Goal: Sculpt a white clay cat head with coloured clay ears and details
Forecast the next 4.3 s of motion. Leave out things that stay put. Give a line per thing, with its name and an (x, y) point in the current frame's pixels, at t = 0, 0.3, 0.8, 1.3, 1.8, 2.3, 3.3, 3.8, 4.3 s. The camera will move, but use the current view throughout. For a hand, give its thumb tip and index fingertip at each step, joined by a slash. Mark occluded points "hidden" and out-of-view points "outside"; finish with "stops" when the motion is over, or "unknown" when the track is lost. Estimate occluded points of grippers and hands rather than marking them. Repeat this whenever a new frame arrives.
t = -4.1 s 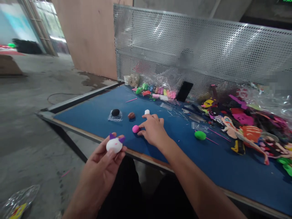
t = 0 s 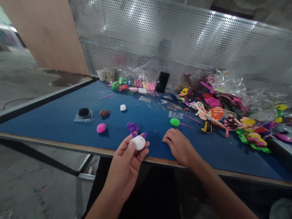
white clay cat head with purple ears: (139, 142) (142, 143) (151, 136) (155, 141) stops
left hand: (134, 139)/(135, 136) (138, 142)/(138, 136) (148, 133)/(149, 126) (152, 138)/(153, 131) (152, 139)/(153, 132) stops
right hand: (165, 138)/(165, 142) (171, 134)/(172, 133) (179, 129)/(177, 131) (175, 143)/(180, 140) (169, 145)/(170, 144) (171, 144)/(169, 143) (172, 150)/(167, 138) (173, 152)/(165, 143) (169, 155)/(161, 145)

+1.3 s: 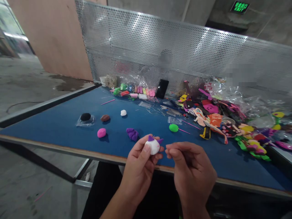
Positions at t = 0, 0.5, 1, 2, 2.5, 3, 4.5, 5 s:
white clay cat head with purple ears: (153, 146) (153, 147) (153, 147) (154, 147) (154, 147) (153, 147) (70, 141) (84, 134)
left hand: (150, 143)/(151, 136) (150, 144)/(151, 137) (150, 145)/(152, 138) (151, 143)/(152, 138) (151, 143)/(151, 137) (149, 143)/(151, 139) (63, 138)/(68, 132) (75, 131)/(81, 126)
right hand: (172, 148)/(176, 146) (166, 150)/(166, 149) (168, 149)/(166, 149) (169, 155)/(164, 144) (170, 157)/(163, 148) (167, 160)/(158, 150) (105, 134)/(100, 135) (106, 127)/(104, 133)

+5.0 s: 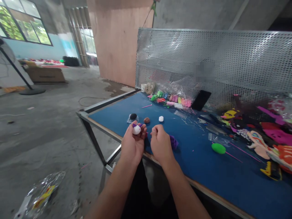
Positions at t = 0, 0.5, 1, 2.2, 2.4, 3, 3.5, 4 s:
white clay cat head with purple ears: (137, 129) (144, 135) (178, 131) (197, 157) (198, 159) (202, 160) (196, 158) (197, 158)
left hand: (132, 125)/(136, 122) (137, 130)/(143, 125) (170, 125)/(177, 123) (190, 147)/(188, 138) (192, 149)/(189, 141) (199, 154)/(197, 147) (189, 149)/(194, 143) (198, 156)/(194, 143)
right hand: (154, 128)/(151, 132) (168, 136)/(166, 134) (225, 157)/(223, 148) (217, 172)/(217, 175) (218, 172)/(215, 171) (215, 170)/(212, 163) (218, 174)/(220, 160) (227, 181)/(227, 169)

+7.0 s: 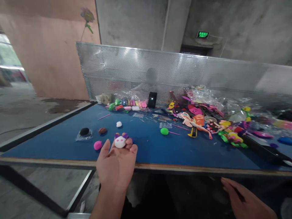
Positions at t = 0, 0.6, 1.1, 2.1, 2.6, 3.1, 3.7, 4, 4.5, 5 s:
white clay cat head with purple ears: (120, 142) (122, 142) (124, 143) (130, 142) (133, 144) (130, 145) (131, 144) (132, 145) (134, 145) (136, 143)
orange and white clay figure: (199, 120) (199, 120) (199, 120) (199, 118) hidden hidden (185, 125) stops
left hand: (113, 141)/(116, 140) (117, 142)/(119, 139) (119, 144)/(120, 139) (128, 142)/(127, 136) (131, 142)/(130, 137) (128, 144)/(127, 138) (130, 142)/(130, 136) (132, 142)/(132, 136) (132, 142)/(132, 137) (130, 142)/(134, 137)
right hand: (226, 186)/(223, 182) (224, 181)/(229, 190) (227, 182)/(228, 185) (198, 115)/(200, 112) unknown

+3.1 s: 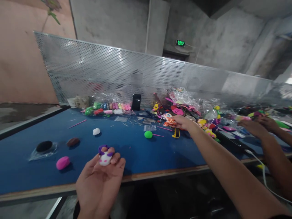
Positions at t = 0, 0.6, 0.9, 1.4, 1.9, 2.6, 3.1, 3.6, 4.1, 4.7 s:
white clay cat head with purple ears: (105, 159) (107, 157) (109, 158) (110, 158) (114, 155) (116, 162) (124, 159) (121, 164) (124, 163) (125, 164)
left hand: (102, 158)/(102, 151) (106, 155)/(107, 146) (108, 155)/(108, 147) (109, 154)/(109, 148) (105, 154)/(110, 148) (109, 160)/(117, 153) (118, 158)/(122, 151) (115, 164)/(120, 155) (118, 160)/(124, 153) (121, 161)/(129, 157)

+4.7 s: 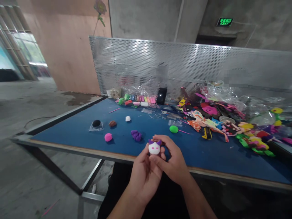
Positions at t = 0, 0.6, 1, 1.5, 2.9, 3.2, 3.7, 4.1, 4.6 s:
white clay cat head with purple ears: (154, 148) (152, 149) (154, 151) (157, 150) (160, 152) (159, 151) (158, 152) (159, 154) (161, 155)
left hand: (150, 145)/(157, 143) (147, 146)/(155, 143) (150, 145)/(158, 146) (152, 146)/(156, 143) (157, 150)/(156, 142) (157, 151)/(156, 142) (155, 151)/(155, 142) (157, 150)/(160, 145) (158, 151)/(161, 144)
right hand: (151, 156)/(154, 138) (151, 157)/(154, 139) (152, 158)/(159, 137) (156, 158)/(160, 140) (164, 156)/(163, 151) (163, 155)/(161, 150) (161, 155)/(159, 151) (162, 155)/(159, 154) (163, 155)/(160, 153)

